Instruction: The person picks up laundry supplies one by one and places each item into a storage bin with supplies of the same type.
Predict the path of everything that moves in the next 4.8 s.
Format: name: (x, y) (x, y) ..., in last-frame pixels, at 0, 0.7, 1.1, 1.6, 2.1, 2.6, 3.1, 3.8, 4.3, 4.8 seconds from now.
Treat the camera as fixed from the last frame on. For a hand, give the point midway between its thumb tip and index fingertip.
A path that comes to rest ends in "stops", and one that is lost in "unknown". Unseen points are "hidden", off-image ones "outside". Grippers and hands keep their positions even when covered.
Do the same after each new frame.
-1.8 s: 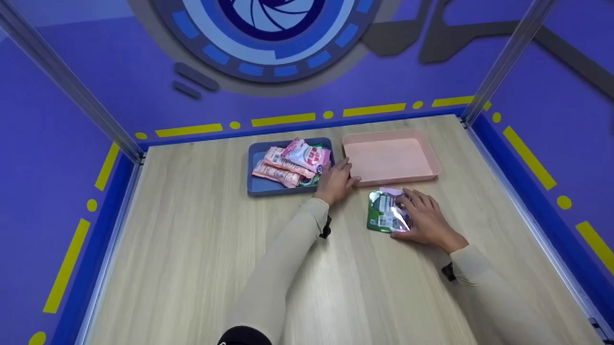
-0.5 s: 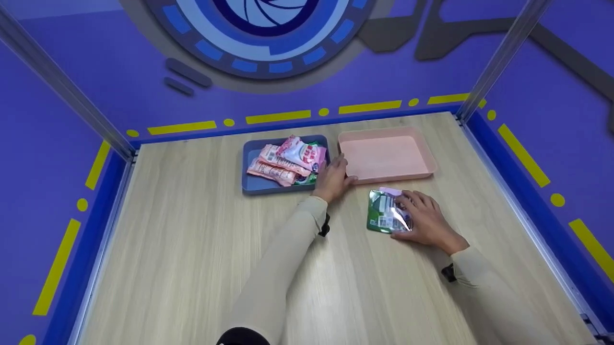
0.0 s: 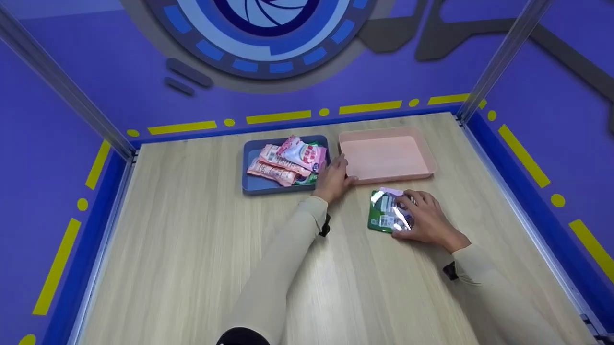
green detergent pouch: (393, 213) (398, 212) (401, 211) (403, 209) (406, 208) (406, 206) (406, 204) (406, 199) (405, 189) (403, 178)
right hand: (396, 221) (402, 219) (405, 218) (408, 216) (409, 215) (410, 213) (410, 211) (409, 205) (411, 197) (409, 186)

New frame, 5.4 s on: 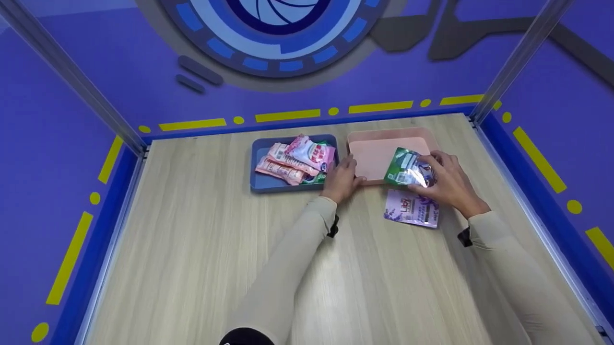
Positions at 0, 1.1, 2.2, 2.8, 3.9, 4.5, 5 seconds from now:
green detergent pouch: (411, 170) (406, 158) (405, 150) stops
right hand: (416, 177) (412, 165) (411, 155) stops

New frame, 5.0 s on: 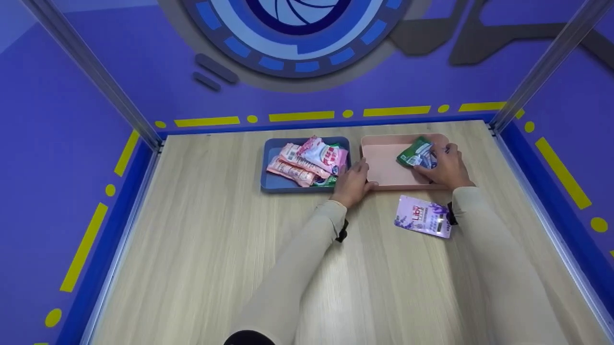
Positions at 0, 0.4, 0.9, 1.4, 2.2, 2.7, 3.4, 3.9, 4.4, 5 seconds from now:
right hand: (425, 159) (424, 163) (422, 165) (419, 166) (419, 166) (416, 169) (415, 185) (415, 198) (417, 205) (416, 210)

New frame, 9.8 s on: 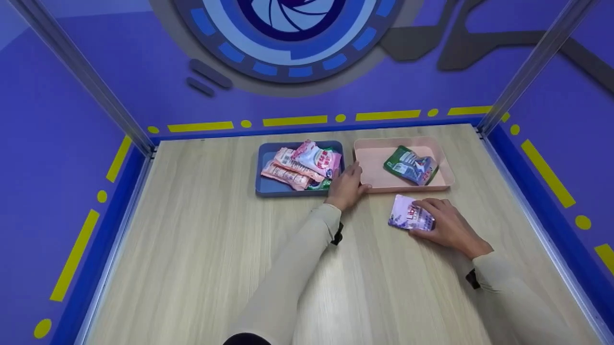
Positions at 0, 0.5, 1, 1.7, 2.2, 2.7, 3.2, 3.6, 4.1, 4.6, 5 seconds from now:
lavender Liby detergent pouch: (414, 214) (415, 212) (416, 211) (417, 210) (418, 208) (418, 207) (418, 205) (416, 202) (416, 198) (415, 192) (412, 187)
right hand: (415, 221) (416, 220) (417, 220) (418, 218) (419, 217) (420, 216) (421, 213) (419, 211) (419, 207) (416, 200) (416, 197)

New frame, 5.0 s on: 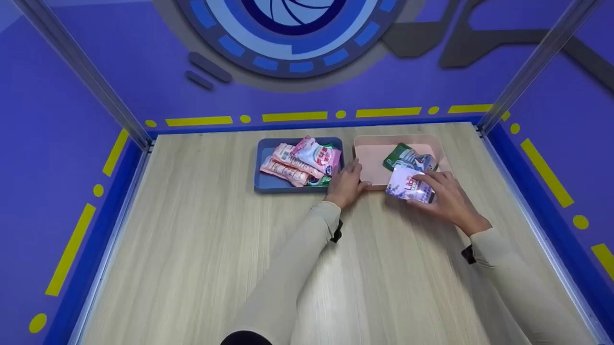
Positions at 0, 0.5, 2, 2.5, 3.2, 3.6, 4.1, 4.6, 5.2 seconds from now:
lavender Liby detergent pouch: (412, 185) (410, 181) (409, 167) (406, 164) (396, 158) (392, 156) (386, 155) stops
right hand: (415, 195) (413, 190) (412, 175) (408, 172) (399, 165) (397, 162) (390, 160) (387, 160) (387, 165)

